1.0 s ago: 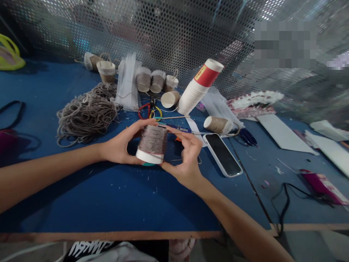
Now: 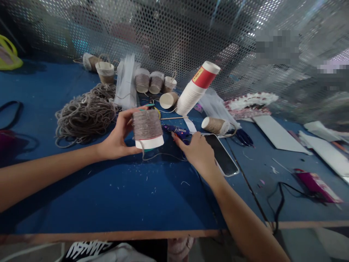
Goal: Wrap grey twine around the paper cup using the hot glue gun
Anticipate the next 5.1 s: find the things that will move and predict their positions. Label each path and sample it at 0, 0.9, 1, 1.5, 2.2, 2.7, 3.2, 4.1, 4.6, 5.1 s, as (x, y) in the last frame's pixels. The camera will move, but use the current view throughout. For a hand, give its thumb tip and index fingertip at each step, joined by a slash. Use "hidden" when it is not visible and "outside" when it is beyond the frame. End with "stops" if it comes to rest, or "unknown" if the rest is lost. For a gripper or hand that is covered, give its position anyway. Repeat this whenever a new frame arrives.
paper cup wrapped in grey twine: (148, 129) (142, 122) (142, 121) (142, 121) (141, 121) (142, 120) (142, 119) (141, 118) stops
blue hot glue gun: (182, 134) (190, 129) (188, 130) (186, 132) (187, 131) (190, 130) (193, 130) (196, 128) stops
left hand: (145, 152)/(140, 113) (141, 139)/(139, 107) (141, 138)/(138, 107) (142, 138)/(138, 106) (141, 138)/(136, 105) (142, 137)/(134, 107) (142, 136)/(133, 108) (142, 136)/(132, 108) stops
right hand: (173, 134)/(187, 139) (177, 139)/(192, 140) (176, 141)/(190, 143) (177, 142)/(191, 147) (179, 142)/(191, 146) (181, 141)/(193, 145) (183, 140)/(195, 145) (187, 139)/(199, 145) stops

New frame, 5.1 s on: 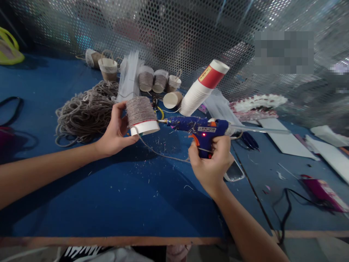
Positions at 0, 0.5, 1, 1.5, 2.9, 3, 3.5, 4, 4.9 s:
paper cup wrapped in grey twine: (142, 116) (142, 116) (145, 123) (145, 126) (147, 128) (148, 128) (150, 128) (150, 128) (152, 131)
blue hot glue gun: (202, 129) (195, 129) (183, 132) stops
left hand: (142, 136)/(132, 106) (142, 136)/(132, 105) (143, 139)/(141, 105) (145, 142)/(144, 109) (143, 145)/(146, 112) (143, 144)/(146, 111) (145, 144)/(146, 114) (145, 146)/(145, 115) (146, 150)/(146, 115)
right hand: (193, 141)/(206, 147) (185, 140)/(199, 142) (181, 135)/(195, 133) (159, 171)/(158, 167) (181, 149)/(176, 158) (185, 145)/(179, 157) (195, 146)/(185, 155) (192, 146)/(181, 160) (177, 163)/(188, 154)

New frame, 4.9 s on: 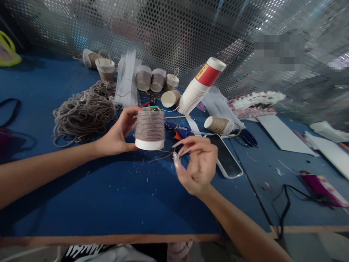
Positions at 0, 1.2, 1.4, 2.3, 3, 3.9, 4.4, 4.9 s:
paper cup wrapped in grey twine: (150, 130) (153, 136) (152, 133) (149, 132) (142, 119) (141, 121) stops
blue hot glue gun: (180, 132) (180, 132) (180, 132) (180, 131) (203, 125) (193, 134) (190, 134) (189, 134)
left hand: (144, 149)/(143, 114) (142, 150)/(153, 117) (143, 148)/(149, 115) (143, 151)/(139, 114) (141, 141)/(132, 99) (140, 142)/(137, 104) (141, 146)/(137, 104) (142, 145)/(138, 105)
right hand: (174, 160)/(185, 152) (162, 175)/(170, 178) (168, 167)/(173, 171) (171, 136)/(185, 137) (184, 135)/(197, 133) (178, 143)/(194, 135) (178, 143)/(193, 138) (178, 144)/(192, 138)

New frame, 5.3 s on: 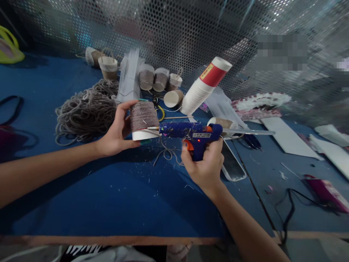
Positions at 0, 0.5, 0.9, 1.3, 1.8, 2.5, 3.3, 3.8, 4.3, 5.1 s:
paper cup wrapped in grey twine: (145, 121) (144, 119) (141, 117) (139, 116) (145, 120) (150, 126) (150, 125) (151, 128) (148, 125) (158, 146)
blue hot glue gun: (196, 134) (199, 132) (200, 130) (201, 129) (188, 130) (184, 131) stops
left hand: (143, 147)/(139, 102) (143, 145)/(135, 101) (141, 144)/(133, 99) (139, 144)/(131, 96) (143, 144)/(139, 100) (147, 146)/(146, 107) (144, 144)/(144, 106) (145, 147)/(149, 109) (140, 143)/(144, 105) (148, 166)/(160, 121)
right hand: (183, 144)/(197, 137) (185, 142)/(200, 138) (187, 141)/(201, 138) (188, 141)/(202, 139) (176, 136)/(194, 136) (171, 165)/(171, 164) (202, 134)/(195, 146) (188, 147)/(182, 156) (194, 137)/(187, 152) (159, 163)/(177, 135)

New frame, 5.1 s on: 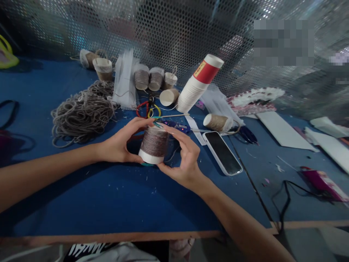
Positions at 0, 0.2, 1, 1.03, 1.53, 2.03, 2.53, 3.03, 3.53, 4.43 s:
paper cup wrapped in grey twine: (154, 144) (154, 144) (146, 127) (145, 126) (138, 119) (139, 145) (145, 120) (142, 117) stops
blue hot glue gun: (179, 129) (179, 129) (179, 129) (179, 129) (179, 129) (179, 128) (186, 129) (190, 127) (186, 128) (185, 130)
left hand: (145, 164)/(155, 119) (144, 163)/(154, 121) (142, 147)/(138, 110) (142, 146)/(137, 110) (138, 140)/(122, 101) (139, 163)/(126, 121) (142, 140)/(134, 105) (140, 135)/(133, 102) (142, 137)/(133, 99) (143, 138)/(135, 104)
right hand: (156, 161)/(171, 132) (156, 160)/(175, 128) (161, 155)/(174, 140) (163, 154)/(173, 143) (185, 132)/(199, 128) (178, 127)/(189, 134) (182, 135)/(189, 136) (177, 136)/(201, 135) (178, 138)/(198, 137) (178, 140)/(196, 138)

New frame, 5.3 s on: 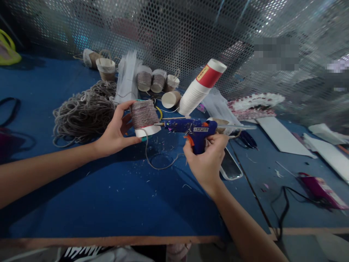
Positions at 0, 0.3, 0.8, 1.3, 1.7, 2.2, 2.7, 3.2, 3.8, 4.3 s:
paper cup wrapped in grey twine: (145, 118) (144, 118) (144, 118) (146, 122) (147, 125) (147, 125) (149, 126) stops
blue hot glue gun: (196, 130) (198, 129) (198, 128) (183, 132) (180, 134) stops
left hand: (143, 141)/(137, 104) (143, 141)/(136, 103) (142, 141)/(134, 102) (143, 143)/(139, 102) (145, 142)/(143, 105) (144, 143)/(144, 107) (144, 145)/(144, 109) (144, 146)/(144, 112) stops
right hand: (186, 140)/(206, 140) (188, 139)/(208, 138) (189, 138)/(208, 138) (175, 134)/(196, 135) (177, 154)/(177, 144) (173, 155)/(166, 153) (190, 148)/(181, 150) (191, 147)/(179, 153) (175, 161)/(167, 168) (195, 143)/(181, 157)

